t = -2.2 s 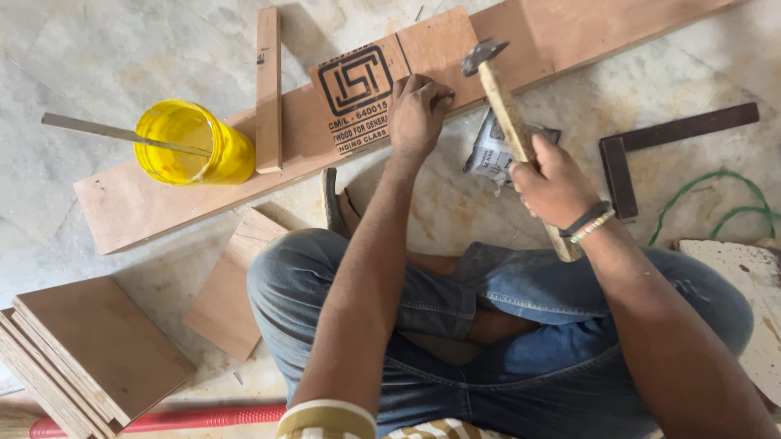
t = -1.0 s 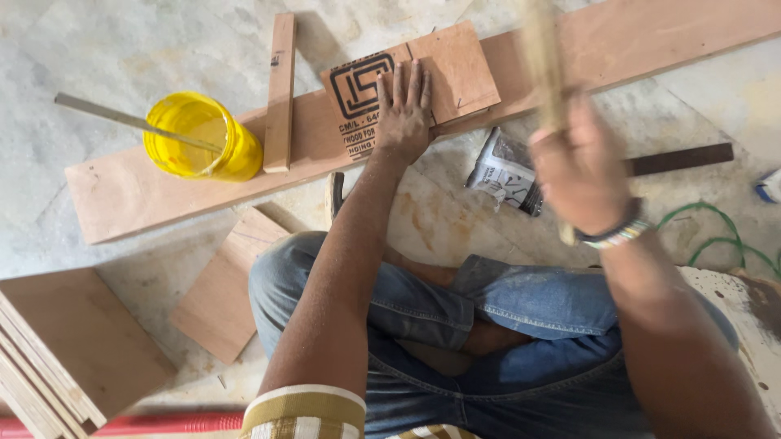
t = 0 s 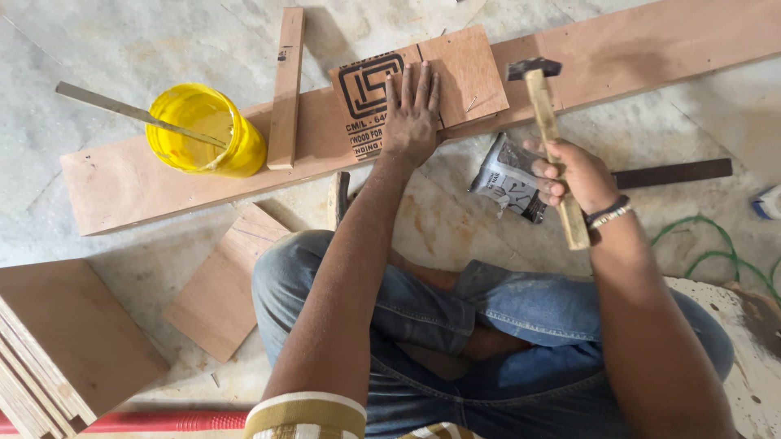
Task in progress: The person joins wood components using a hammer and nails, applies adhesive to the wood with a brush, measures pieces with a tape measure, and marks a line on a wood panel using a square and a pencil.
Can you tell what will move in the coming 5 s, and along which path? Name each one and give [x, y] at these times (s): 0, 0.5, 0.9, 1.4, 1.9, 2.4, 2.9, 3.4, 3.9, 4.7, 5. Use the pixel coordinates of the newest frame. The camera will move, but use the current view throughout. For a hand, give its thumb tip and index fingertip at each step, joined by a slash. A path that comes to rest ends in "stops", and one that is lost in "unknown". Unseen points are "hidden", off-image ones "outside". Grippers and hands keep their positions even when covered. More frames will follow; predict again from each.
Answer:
wooden-handled hammer: [549, 137] [549, 137] [549, 133] [537, 137] [527, 140] [535, 135] [523, 157] [612, 105] [669, 91] [567, 83] [497, 158]
left hand: [448, 132]/[434, 72] [450, 132]/[432, 67] [472, 59]/[471, 40] [471, 31]/[509, 29] [474, 116]/[472, 103] [473, 118]/[471, 104] [458, 138]/[439, 72] [444, 125]/[431, 60] stops
right hand: [548, 142]/[526, 148] [568, 148]/[535, 157] [584, 161]/[547, 176] [561, 177]/[524, 170] [524, 178]/[518, 164] [524, 177]/[522, 165] [525, 191]/[513, 175] [566, 156]/[568, 141] [588, 151]/[596, 135] [544, 157]/[548, 151] [508, 168]/[516, 161]

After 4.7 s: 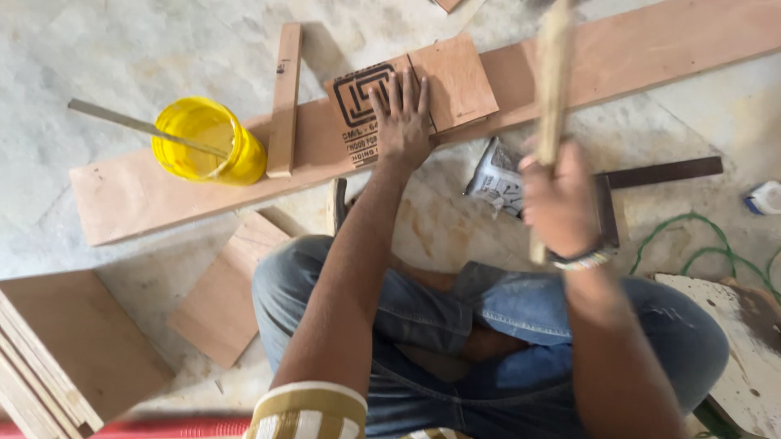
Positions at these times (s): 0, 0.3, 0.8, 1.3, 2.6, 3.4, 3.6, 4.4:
wooden-handled hammer: [550, 104] [488, 173] [508, 158] [535, 133] hidden [571, 170] [564, 173] [550, 179]
left hand: [440, 147]/[423, 82] [439, 145]/[423, 86] [433, 143]/[422, 86] [427, 142]/[418, 89] [374, 121]/[327, 102] [467, 181]/[466, 172] [475, 212]/[475, 210] [478, 205]/[483, 199]
right hand: [532, 172]/[535, 166] [499, 183]/[506, 177] [504, 183]/[507, 181] [538, 164]/[546, 158] unknown

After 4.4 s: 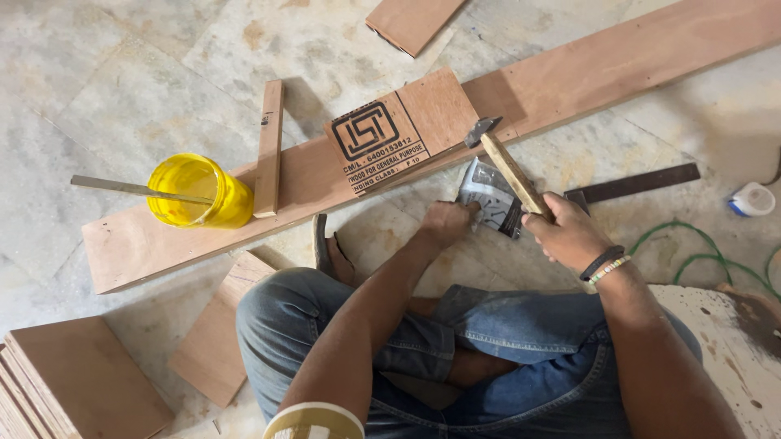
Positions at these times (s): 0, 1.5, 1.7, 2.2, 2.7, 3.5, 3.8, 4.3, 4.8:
wooden-handled hammer: [519, 185] [529, 189] [521, 189] [521, 191] [493, 199] [510, 189] [513, 191] stops
left hand: [467, 215]/[473, 208] [350, 139]/[350, 141] [346, 145]/[346, 148] [376, 147]/[373, 144] [388, 149]/[387, 145] [460, 213]/[461, 210] [454, 212]/[454, 210] [458, 220]/[453, 212] [451, 217]/[447, 211]
right hand: [523, 217]/[527, 219] [526, 213]/[532, 217] [520, 214]/[527, 218] [521, 216]/[524, 215] [506, 225]/[505, 224] [518, 223]/[520, 222] stops

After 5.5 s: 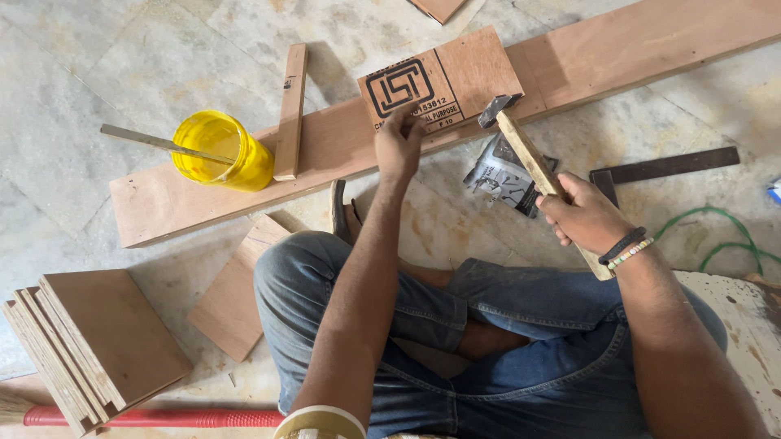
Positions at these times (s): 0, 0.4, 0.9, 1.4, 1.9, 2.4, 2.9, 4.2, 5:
wooden-handled hammer: [536, 169] [525, 170] [460, 160] [454, 151] [490, 156] [492, 156] [495, 156] [448, 171] [560, 122]
left hand: [422, 121]/[419, 108] [415, 124]/[414, 116] [411, 122]/[410, 116] [410, 122]/[410, 115] [396, 118]/[378, 105] [392, 127]/[370, 123] [404, 146]/[362, 113] [392, 123]/[366, 123] [455, 144]/[452, 137]
right hand: [538, 201]/[542, 202] [527, 203]/[524, 196] [467, 193]/[466, 179] [461, 194]/[461, 167] [494, 196]/[490, 185] [498, 193]/[496, 186] [499, 195]/[496, 184] [451, 188]/[454, 170] [538, 165]/[536, 145]

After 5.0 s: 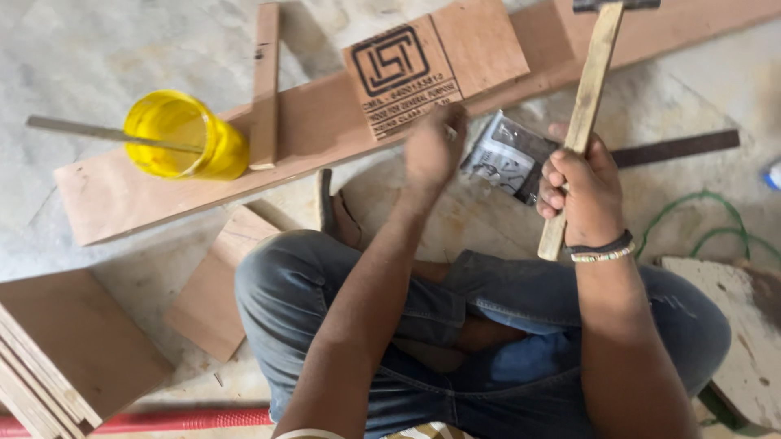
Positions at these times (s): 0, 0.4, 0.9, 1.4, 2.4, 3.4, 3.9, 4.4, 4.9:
wooden-handled hammer: [583, 112] [586, 131] [565, 129] [554, 130] [459, 159] [458, 146] [542, 75] [564, 100] [468, 124]
small metal nail: hidden hidden [463, 140] [417, 103] [416, 109] hidden hidden hidden hidden
left hand: [459, 130]/[456, 122] [484, 184]/[468, 173] [463, 148]/[458, 142] [415, 106]/[415, 97] [414, 107]/[415, 100] [375, 90]/[357, 88] [378, 92]/[364, 102] [376, 90]/[349, 97] [374, 88]/[345, 93]
right hand: [556, 159]/[555, 136] [562, 165]/[559, 146] [543, 167]/[540, 147] [535, 170]/[532, 152] [467, 193]/[476, 181] [463, 189]/[467, 187] [479, 175]/[477, 159] [482, 165]/[482, 155] [461, 176]/[462, 179]

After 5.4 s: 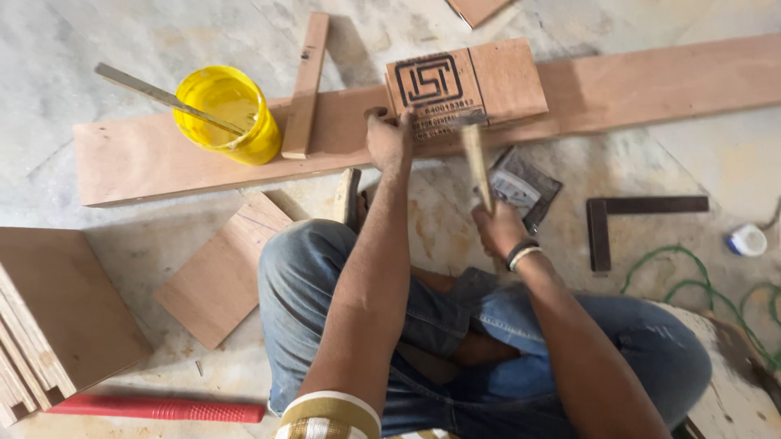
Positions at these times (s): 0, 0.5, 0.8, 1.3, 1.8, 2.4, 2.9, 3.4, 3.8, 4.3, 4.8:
wooden-handled hammer: [481, 177] [493, 172] [704, 145] [693, 144] [689, 149] [629, 173] [667, 169] [657, 170] [652, 171] [647, 172] [618, 179]
left hand: [413, 109]/[383, 112] [412, 109]/[385, 112] [409, 114]/[393, 120] [410, 115]/[397, 125] [410, 117]/[397, 127] [434, 133]/[379, 118] [487, 190]/[484, 179] [488, 216]/[487, 207] [484, 213]/[479, 207] [482, 204]/[477, 200] [490, 125]/[491, 118]
right hand: [491, 194]/[498, 188] [494, 196]/[493, 195] [564, 178]/[567, 172] [551, 164]/[549, 161] [558, 169]/[555, 163] [606, 199]/[602, 202] [641, 192]/[633, 196] [632, 195]/[627, 199] [628, 199]/[622, 201] [622, 199]/[617, 206] [598, 213]/[591, 208]

